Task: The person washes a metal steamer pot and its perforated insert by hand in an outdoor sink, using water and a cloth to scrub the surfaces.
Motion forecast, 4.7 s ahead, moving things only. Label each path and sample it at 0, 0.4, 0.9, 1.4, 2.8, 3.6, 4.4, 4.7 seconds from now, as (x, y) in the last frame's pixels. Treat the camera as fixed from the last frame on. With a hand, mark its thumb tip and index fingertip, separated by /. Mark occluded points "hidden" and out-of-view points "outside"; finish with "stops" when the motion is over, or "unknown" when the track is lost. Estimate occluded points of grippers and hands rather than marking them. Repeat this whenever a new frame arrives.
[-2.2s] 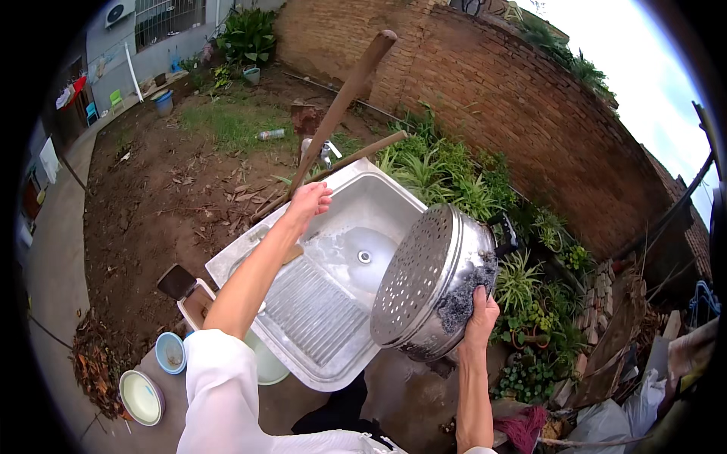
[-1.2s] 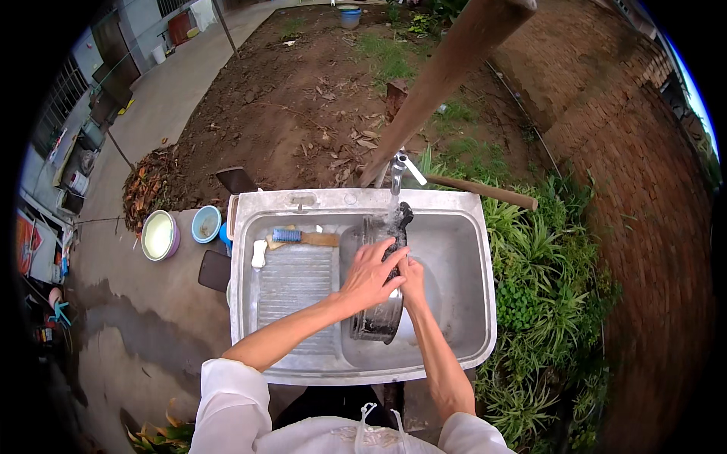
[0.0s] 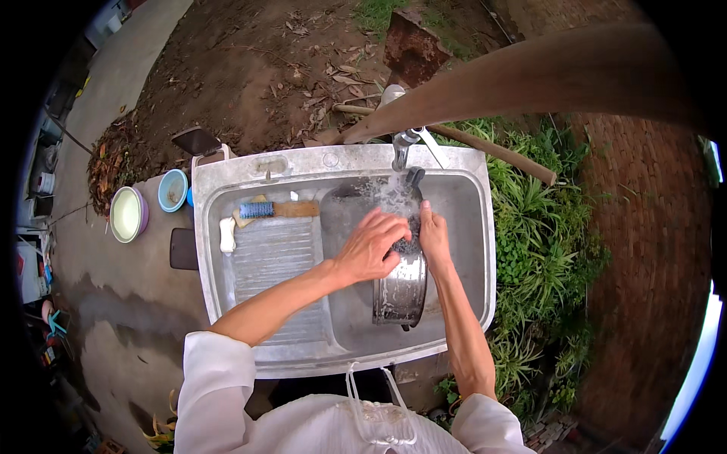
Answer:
perforated metal steamer insert: (398, 259) (382, 252) (393, 247) (400, 249) (396, 257) stops
steel wool scrubber: (401, 241) (371, 181) (346, 274) (411, 271) (377, 210) (355, 232) (401, 255) (347, 198)
left hand: (394, 232)/(401, 217) (379, 192)/(379, 177) (354, 274)/(344, 256) (409, 272)/(411, 249) (398, 237)/(396, 216) (362, 247)/(351, 229) (384, 247)/(389, 236) (356, 198)/(344, 190)
right hand: (424, 201)/(418, 228) (405, 185)/(399, 212) (422, 189)/(410, 193) (475, 242)/(455, 238) (460, 219)/(449, 229) (467, 222)/(456, 230) stops

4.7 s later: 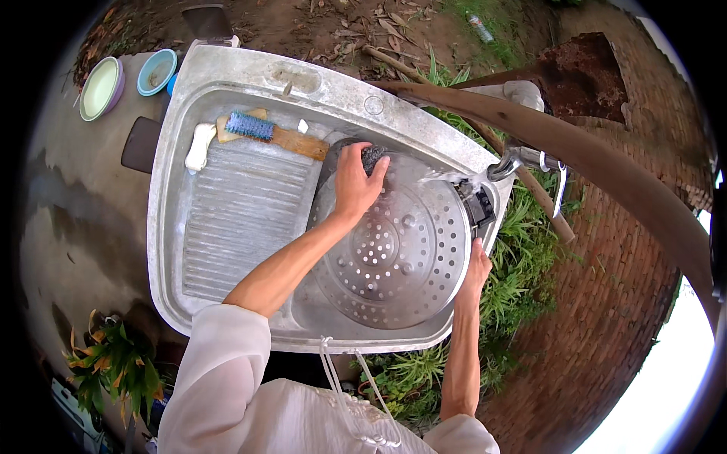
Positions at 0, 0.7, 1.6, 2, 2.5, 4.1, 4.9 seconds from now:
perforated metal steamer insert: (392, 241) (394, 237) (393, 234) (400, 239) (405, 237) (413, 264) (395, 242)
steel wool scrubber: (371, 159) (446, 213) (443, 193) (399, 169) (450, 211) (397, 259) (453, 222)
left hand: (382, 164)/(372, 149) (434, 215)/(441, 198) (437, 222)/(455, 200) (407, 178)/(405, 153) (444, 225)/(452, 197) (411, 270)/(403, 236) (450, 219)/(446, 211)
right hand: (479, 240)/(460, 245) (483, 246)/(463, 246) (480, 250)/(462, 250) (486, 266)/(464, 262) (486, 275)/(466, 269) (493, 252)/(478, 255) (487, 244)/(464, 250)

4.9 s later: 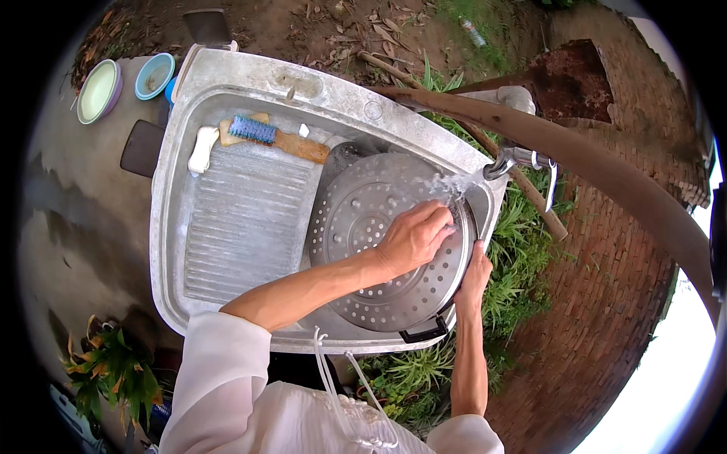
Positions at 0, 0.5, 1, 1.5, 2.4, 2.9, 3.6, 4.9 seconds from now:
steel wool scrubber: (448, 220) (448, 199) (477, 239) (455, 220) (422, 193) (371, 194) (411, 212) (368, 245)
left hand: (445, 217)/(441, 209) (447, 217)/(446, 206) (464, 250)/(473, 241) (461, 276)/(475, 242) (416, 208)/(414, 180) (378, 205)/(377, 181) (417, 220)/(415, 211) (412, 235)/(428, 206)
right hand: (481, 242)/(458, 248) (483, 236)/(463, 246) (493, 230)/(469, 236) (490, 244)/(470, 242) (466, 271)/(447, 267) (462, 253)/(454, 236) (471, 239)/(456, 246) (468, 249)/(449, 252)

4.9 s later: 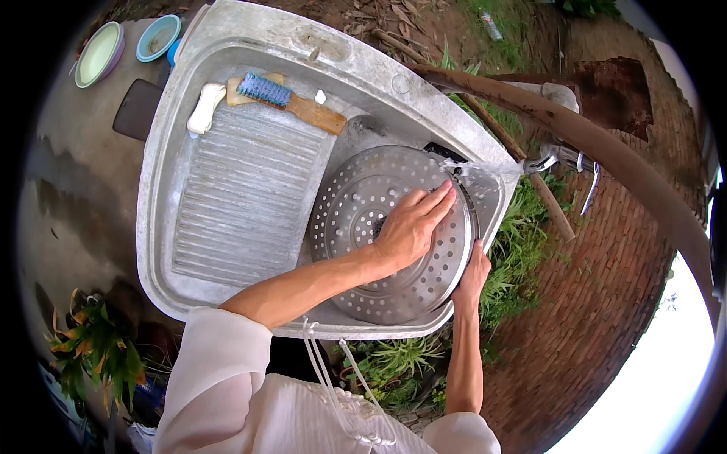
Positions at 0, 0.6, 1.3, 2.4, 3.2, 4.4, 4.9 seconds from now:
perforated metal steamer insert: (392, 235) (388, 236) (389, 233) (391, 231) (396, 232) (416, 235) (416, 238)
steel wool scrubber: (383, 228) (390, 216) (446, 186) (378, 263) (387, 232) (421, 223) (391, 241)
left hand: (430, 222)/(451, 193) (447, 225)/(453, 221) (445, 194)/(446, 184) (435, 281)/(443, 276) (400, 242)/(405, 233) (426, 220)/(434, 217) (404, 246)/(409, 231)
right hand: (480, 242)/(460, 243) (477, 244)/(456, 247) (476, 244)/(456, 247) (480, 219)/(461, 227) (472, 226)/(452, 222) (456, 241)/(431, 255) (452, 252)/(425, 254)

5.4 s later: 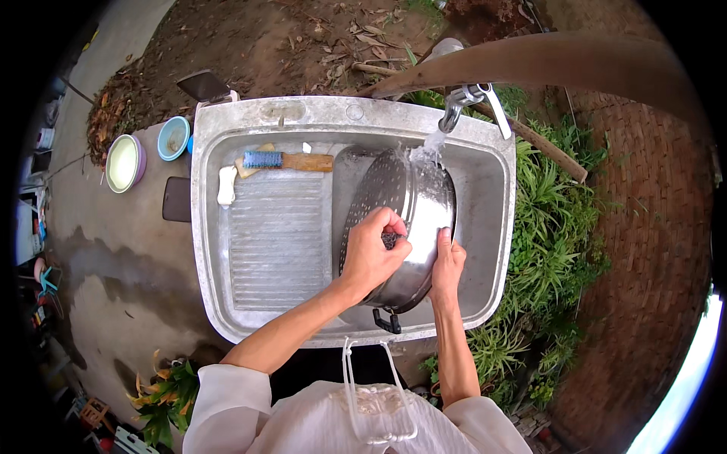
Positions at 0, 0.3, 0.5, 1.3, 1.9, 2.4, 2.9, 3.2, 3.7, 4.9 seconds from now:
perforated metal steamer insert: (400, 229) (401, 232) (390, 235) (403, 238) (380, 239) (394, 240) (392, 239) (388, 235) (395, 229) (419, 178)
steel wool scrubber: (390, 238) (390, 240) (380, 167) (378, 204) (360, 168) (374, 194) (351, 175) (357, 162) (369, 170) (297, 177)
left hand: (404, 236)/(398, 230) (405, 238)/(400, 234) (394, 174)/(390, 172) (431, 218)/(443, 192) (406, 174)/(403, 176) (430, 228)/(428, 224) (408, 182)/(409, 180) (419, 186)/(421, 184) (424, 207)/(420, 207) (375, 189)/(357, 149)
right hand: (446, 230)/(430, 246) (447, 229)/(430, 247) (432, 230)/(417, 248) (466, 190)/(436, 212) (426, 218)/(417, 247) (415, 237)/(419, 236) (405, 246)/(411, 237) (455, 198)/(409, 192) (439, 155)/(426, 156) (475, 155)/(458, 145)

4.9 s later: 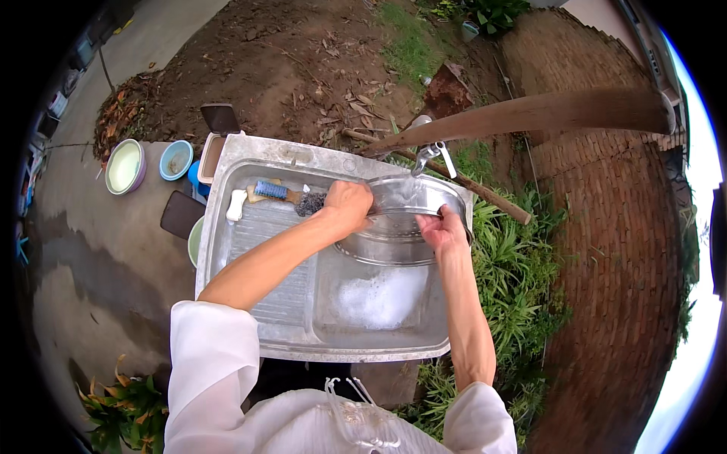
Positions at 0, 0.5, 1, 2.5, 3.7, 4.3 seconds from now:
perforated metal steamer insert: (400, 219) (374, 234) (398, 233) (421, 229) (434, 225) (432, 227)
steel wool scrubber: (310, 204) (295, 281) (344, 318) (327, 272) (379, 245) (384, 232)
left hand: (367, 222)/(357, 191) (321, 245)/(312, 248) (352, 287)/(356, 291) (351, 247)/(349, 250) (380, 260)/(392, 250) (378, 253)/(384, 238)
right hand: (443, 205)/(431, 198) (395, 162)/(378, 167) (387, 200)/(390, 192) (479, 270)/(472, 261) (465, 275)/(494, 255) (480, 259)/(496, 236)

